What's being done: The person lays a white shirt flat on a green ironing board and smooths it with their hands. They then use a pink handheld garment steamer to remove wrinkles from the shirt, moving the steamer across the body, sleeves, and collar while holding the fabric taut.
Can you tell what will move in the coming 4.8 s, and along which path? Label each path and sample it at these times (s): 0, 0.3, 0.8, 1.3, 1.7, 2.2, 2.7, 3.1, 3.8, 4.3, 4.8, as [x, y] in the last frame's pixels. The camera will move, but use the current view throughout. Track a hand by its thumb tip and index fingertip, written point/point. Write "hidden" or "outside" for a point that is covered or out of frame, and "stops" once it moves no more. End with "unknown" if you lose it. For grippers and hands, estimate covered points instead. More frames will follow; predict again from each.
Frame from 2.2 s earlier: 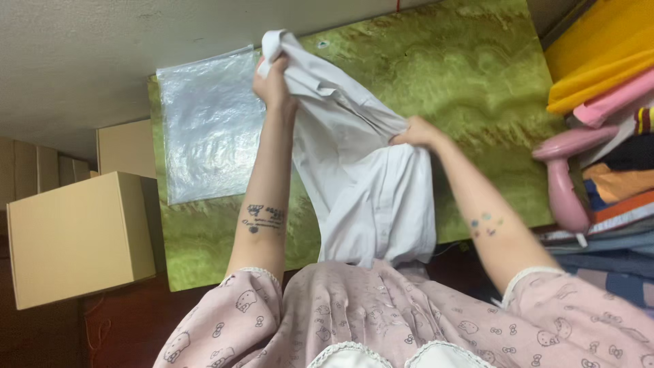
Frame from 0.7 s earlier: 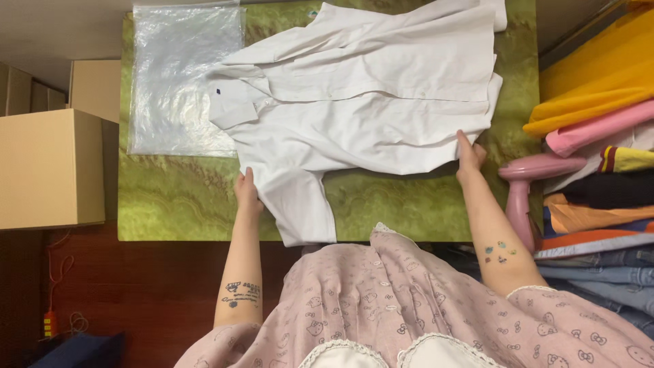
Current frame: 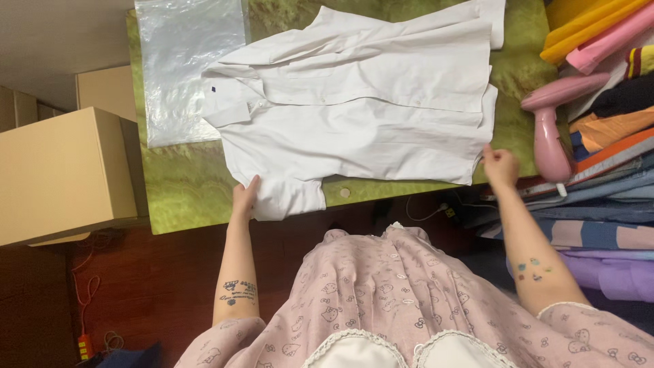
white button-up shirt: [358, 107] [357, 112] [364, 117] [367, 117] [364, 119] [373, 115] [376, 80] [365, 85] [373, 75] [366, 82] [362, 85]
left hand: [262, 174]/[252, 183] [277, 188]/[258, 189] [255, 166]/[236, 144] [279, 110]/[270, 116] [273, 117]/[265, 114] [340, 64]/[328, 33] outside [299, 36]/[273, 14] [311, 54]/[273, 17] [316, 32]/[290, 8] [312, 26]/[296, 10]
right hand: [484, 144]/[486, 157] [456, 156]/[464, 160] [473, 137]/[493, 128] [471, 103]/[479, 105] [488, 124]/[493, 121] [462, 44]/[475, 38] [482, 16]/[489, 4] [463, 34]/[482, 29] [501, 30]/[508, 18] outside [447, 4]/[449, 8]

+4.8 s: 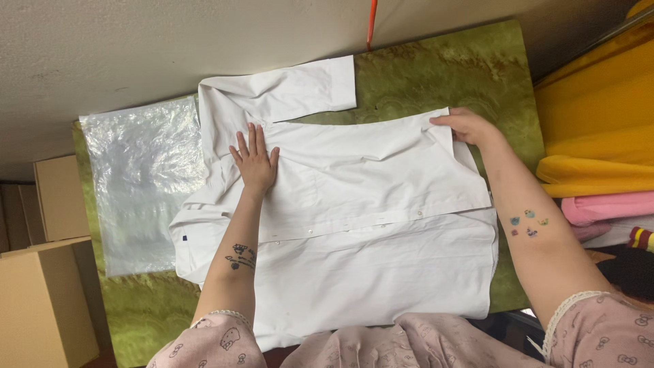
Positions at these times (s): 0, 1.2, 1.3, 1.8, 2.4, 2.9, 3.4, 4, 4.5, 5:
left hand: [277, 148]/[259, 128] [259, 225]/[232, 211] [261, 227]/[235, 212] [312, 243]/[296, 221] [264, 249]/[256, 230] [243, 247]/[241, 238] [225, 250]/[220, 251] [230, 235]/[216, 243] [204, 241]/[205, 234] [220, 254]/[218, 252]
right hand: [430, 120]/[433, 117] [487, 169]/[493, 170] [482, 176]/[487, 177] [470, 200]/[470, 195] [475, 195]/[484, 187] [475, 194]/[486, 185] [482, 185]/[488, 180] [478, 184]/[491, 174] [477, 175]/[485, 173] [485, 196]/[489, 186]

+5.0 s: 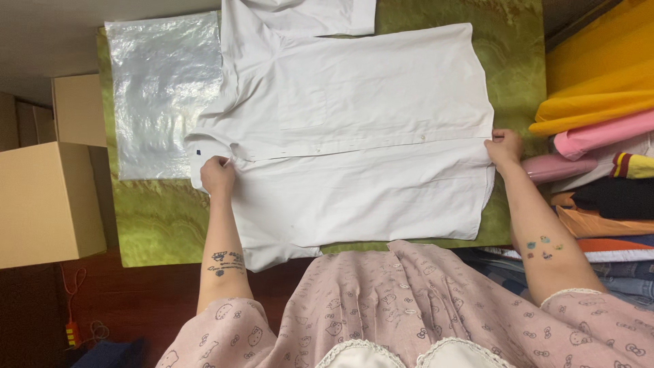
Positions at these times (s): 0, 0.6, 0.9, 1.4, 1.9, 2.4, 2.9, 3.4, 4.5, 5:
white button-up shirt: [342, 138] [348, 139] [343, 144] [345, 144] [344, 149] [346, 166] [348, 152] [346, 156] [352, 150] [353, 143]
left hand: [229, 165]/[227, 163] [305, 187]/[294, 165] [285, 203]/[265, 186] [271, 218]/[240, 207] [270, 222]/[230, 214] [288, 227]/[258, 213] [262, 206]/[235, 197] [331, 195]/[323, 175] [299, 132]/[300, 128] [224, 108]/[201, 90]
right hand: [485, 141]/[490, 132] [473, 164]/[495, 156] [493, 161]/[502, 146] [472, 212]/[479, 219] [478, 228]/[485, 229] [399, 236]/[405, 223] [439, 207]/[457, 189] [334, 205]/[328, 189] [312, 143]/[312, 119] [428, 99]/[445, 77]

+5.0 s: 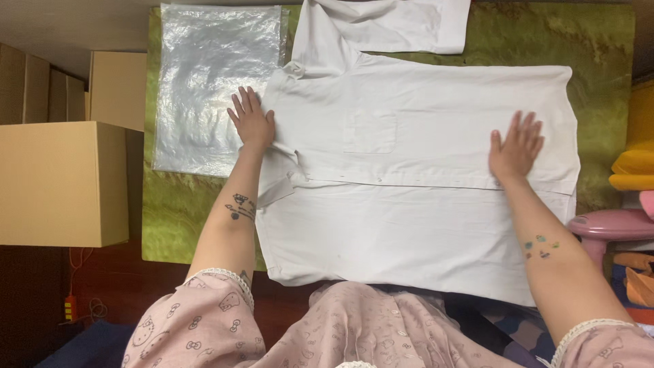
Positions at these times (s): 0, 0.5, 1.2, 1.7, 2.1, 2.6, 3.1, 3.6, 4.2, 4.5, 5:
white button-up shirt: [404, 169] [399, 168] [402, 165] [403, 166] [399, 168] [405, 176] [405, 177] [406, 178] [413, 175] [426, 164] [454, 146]
pink handheld garment steamer: [595, 248] [595, 248] [595, 248] [595, 248] [595, 248] [595, 248] [595, 248] [595, 248] [593, 247] [577, 258] [520, 238]
left hand: [271, 112]/[249, 90] [363, 121]/[344, 90] [364, 119]/[357, 93] [366, 120]/[346, 95] [346, 160]/[314, 136] [386, 233]/[367, 206] [323, 231]/[296, 216] [332, 236]/[311, 216] [462, 204]/[466, 165] [488, 197]/[494, 145] [524, 166]/[523, 121]
right hand: [494, 133]/[517, 112] [428, 152]/[430, 126] [403, 128]/[402, 100] [446, 128]/[469, 103] [544, 155]/[575, 141] [418, 238]/[424, 213] [524, 244]/[552, 229] [517, 272]/[549, 268] [571, 261]/[616, 257] [573, 251]/[586, 253] [528, 232]/[536, 214]

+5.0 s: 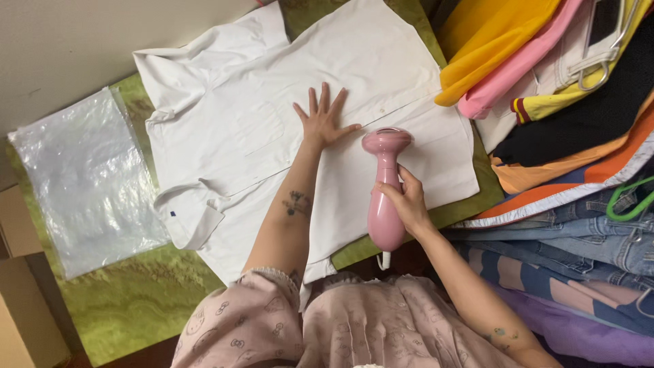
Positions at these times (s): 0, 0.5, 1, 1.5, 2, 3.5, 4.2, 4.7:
white button-up shirt: [301, 138] [300, 153] [289, 161] [289, 161] [289, 164] [302, 176] stops
pink handheld garment steamer: [386, 189] [322, 228] [293, 256] [385, 227] [444, 233] [420, 251] [434, 210] [450, 188]
left hand: [363, 127]/[345, 91] [251, 212]/[227, 196] [241, 222]/[221, 203] [238, 223]/[217, 205] [252, 234]/[228, 215] [297, 279]/[272, 261] [300, 273]/[269, 260] [300, 273]/[267, 260]
right hand: [379, 183]/[386, 164] [306, 224]/[318, 203] [274, 257]/[300, 235] [387, 221]/[403, 211] [451, 229]/[453, 225] [420, 252]/[430, 228] [445, 204]/[459, 189] [466, 179]/[486, 173]

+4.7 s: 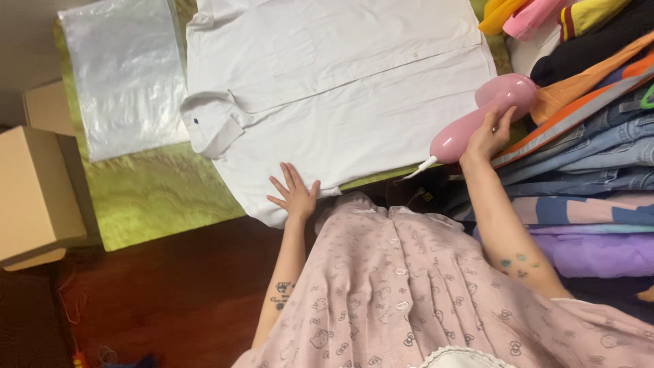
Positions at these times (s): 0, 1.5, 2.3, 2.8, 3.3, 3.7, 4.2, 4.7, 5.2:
white button-up shirt: [335, 82] [330, 76] [333, 72] [331, 74] [335, 63] stops
pink handheld garment steamer: [475, 123] [472, 117] [387, 125] [470, 108] [366, 116] [431, 83] [434, 81] [382, 115] [470, 80]
left hand: [319, 182]/[289, 165] [302, 138]/[282, 118] [303, 135]/[284, 115] [301, 134]/[281, 115] [312, 83]/[300, 61] [310, 77]/[298, 55] stops
right hand: [495, 107]/[514, 104] [488, 103]/[510, 96] [396, 114]/[411, 100] [486, 94]/[506, 83] [371, 106]/[376, 88] [445, 76]/[460, 63] [448, 66]/[465, 56] [389, 106]/[397, 87] [487, 75]/[503, 62]

